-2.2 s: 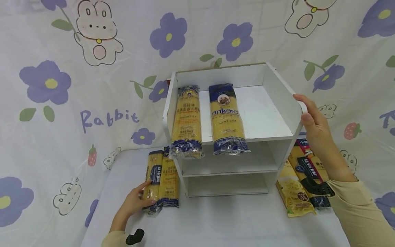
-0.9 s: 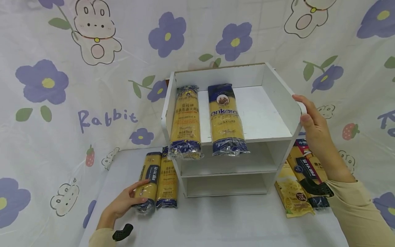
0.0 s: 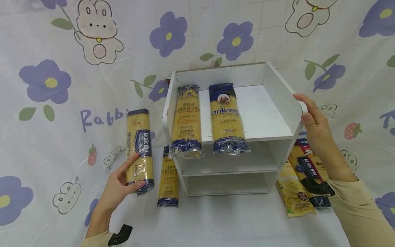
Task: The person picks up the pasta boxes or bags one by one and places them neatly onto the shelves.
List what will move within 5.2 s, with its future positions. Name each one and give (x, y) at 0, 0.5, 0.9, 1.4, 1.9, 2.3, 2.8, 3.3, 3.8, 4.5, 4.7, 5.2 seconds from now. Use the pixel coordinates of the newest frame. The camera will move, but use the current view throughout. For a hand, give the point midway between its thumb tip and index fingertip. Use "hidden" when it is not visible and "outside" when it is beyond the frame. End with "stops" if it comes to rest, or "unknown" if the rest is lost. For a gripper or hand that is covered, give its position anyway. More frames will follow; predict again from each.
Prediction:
La Sicilia spaghetti bag with navy label: (139, 149) (136, 128) (153, 118) (208, 116) (273, 126) (276, 134) (276, 136) (277, 138) (277, 138) (274, 126) stops
left hand: (149, 163) (148, 155) (163, 149) (213, 144) (276, 154) (284, 157) (281, 151) (283, 153) (283, 154) (282, 143) (282, 140) (283, 146)

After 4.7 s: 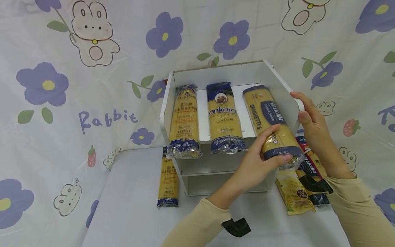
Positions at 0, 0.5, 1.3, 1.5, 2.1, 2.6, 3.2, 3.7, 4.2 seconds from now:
La Sicilia spaghetti bag with navy label: (270, 123) (270, 122) (270, 121) (270, 122) (265, 111) stops
left hand: (279, 139) (280, 144) (291, 162) (290, 162) (285, 147) (289, 170) (172, 173) (166, 174) (173, 182)

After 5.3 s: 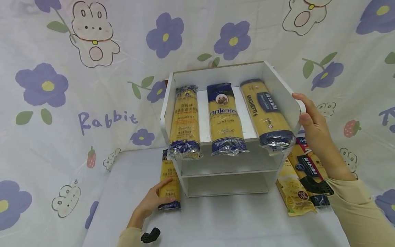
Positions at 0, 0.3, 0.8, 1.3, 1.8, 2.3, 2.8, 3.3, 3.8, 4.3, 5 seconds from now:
Moli Pasta blue and yellow spaghetti bag: (169, 178) (167, 177) (159, 165) (143, 142) (140, 132) (152, 138) (188, 148) (223, 164) (228, 187) (227, 194) (217, 188)
left hand: (178, 182) (174, 180) (169, 175) (160, 162) (159, 165) (161, 176) (174, 183) (191, 186) (197, 196) (202, 204) (201, 201)

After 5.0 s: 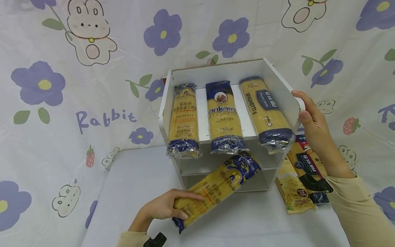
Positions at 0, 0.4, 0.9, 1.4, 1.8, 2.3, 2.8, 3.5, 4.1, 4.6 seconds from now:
Moli Pasta blue and yellow spaghetti bag: (215, 188) (210, 183) (201, 176) (195, 174) stops
left hand: (200, 200) (200, 201) (200, 196) (203, 195) (204, 193) (203, 189) (201, 187) (199, 207) (207, 213) (207, 216)

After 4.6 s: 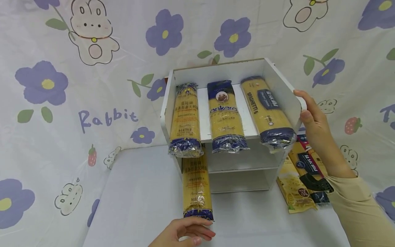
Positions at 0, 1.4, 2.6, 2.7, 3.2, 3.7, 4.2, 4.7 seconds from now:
Moli Pasta blue and yellow spaghetti bag: (196, 171) (195, 169) (194, 162) stops
left hand: (208, 214) (197, 184) (210, 196) (210, 193) (209, 190) (189, 188) (177, 181) (158, 130)

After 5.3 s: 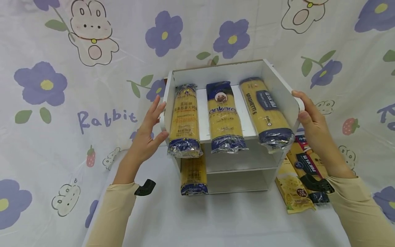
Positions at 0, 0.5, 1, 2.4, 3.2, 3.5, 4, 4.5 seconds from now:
pale yellow durum wheat pasta bag: (289, 180) (289, 180) (289, 180) (286, 180) (286, 183) (287, 182) (297, 157) (313, 131)
right hand: (290, 103) (300, 125) (288, 158) (277, 169) (276, 176) (277, 174) (288, 160) (300, 147)

